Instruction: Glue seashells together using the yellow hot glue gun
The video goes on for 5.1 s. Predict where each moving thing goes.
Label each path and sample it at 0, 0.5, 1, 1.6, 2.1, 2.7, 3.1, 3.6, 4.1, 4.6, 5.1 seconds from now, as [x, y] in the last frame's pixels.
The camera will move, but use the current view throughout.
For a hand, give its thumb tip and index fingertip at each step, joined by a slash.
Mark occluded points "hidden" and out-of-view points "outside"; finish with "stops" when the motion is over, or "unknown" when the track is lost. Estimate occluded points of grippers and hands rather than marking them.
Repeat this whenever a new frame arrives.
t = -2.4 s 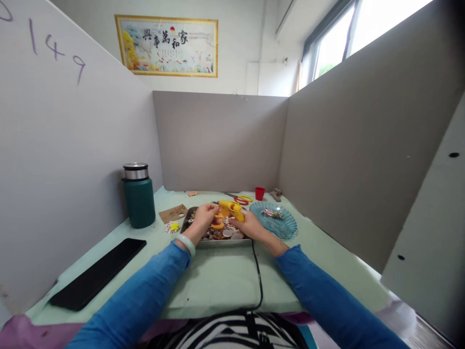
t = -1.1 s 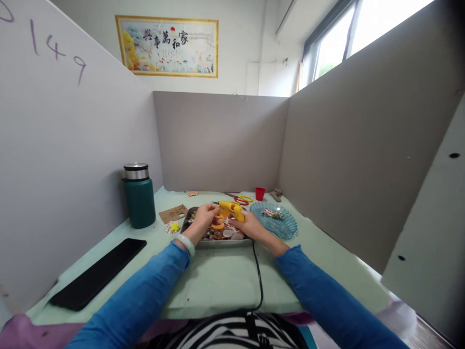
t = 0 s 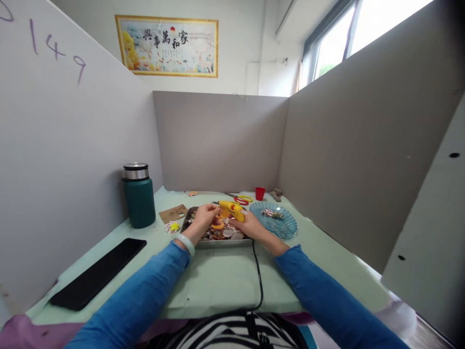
orange seashell craft piece: [219, 221] [220, 221] [219, 221] [219, 221] [219, 221] [222, 218] [230, 220] stops
left hand: [223, 208]/[221, 211] [223, 208]/[221, 211] [224, 208]/[221, 211] [223, 208]/[221, 211] [224, 208]/[221, 211] [224, 209]/[221, 212] [234, 214]/[228, 217] [234, 217]/[229, 221] stops

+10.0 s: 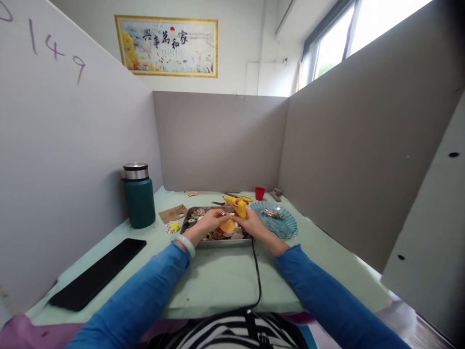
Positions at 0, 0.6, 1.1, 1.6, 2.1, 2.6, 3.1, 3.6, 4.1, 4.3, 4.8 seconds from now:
orange seashell craft piece: [227, 225] [227, 226] [227, 226] [227, 226] [227, 224] [226, 224] [225, 222] [222, 220] stops
left hand: [233, 217]/[230, 221] [232, 216]/[229, 220] [232, 217]/[229, 221] [233, 219]/[228, 222] [233, 216]/[229, 220] [233, 217]/[228, 219] [232, 215]/[228, 217] [229, 211]/[225, 215] [227, 208]/[223, 213] stops

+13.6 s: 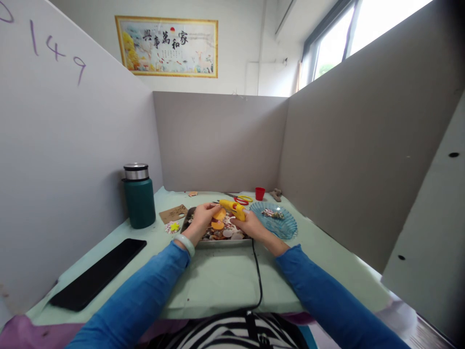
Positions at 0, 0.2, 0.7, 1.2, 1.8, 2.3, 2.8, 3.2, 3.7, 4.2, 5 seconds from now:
orange seashell craft piece: [219, 219] [219, 219] [219, 220] [220, 220] [225, 224] [226, 223] [226, 225] [226, 226] [228, 227] [225, 226] [224, 224]
left hand: [225, 205]/[220, 208] [225, 206]/[220, 209] [226, 208]/[222, 210] [226, 208]/[222, 211] [231, 216]/[228, 215] [230, 215]/[228, 215] [231, 214]/[228, 217] [232, 215]/[229, 219] [232, 222]/[230, 219] [232, 219]/[229, 218] [233, 216]/[228, 219]

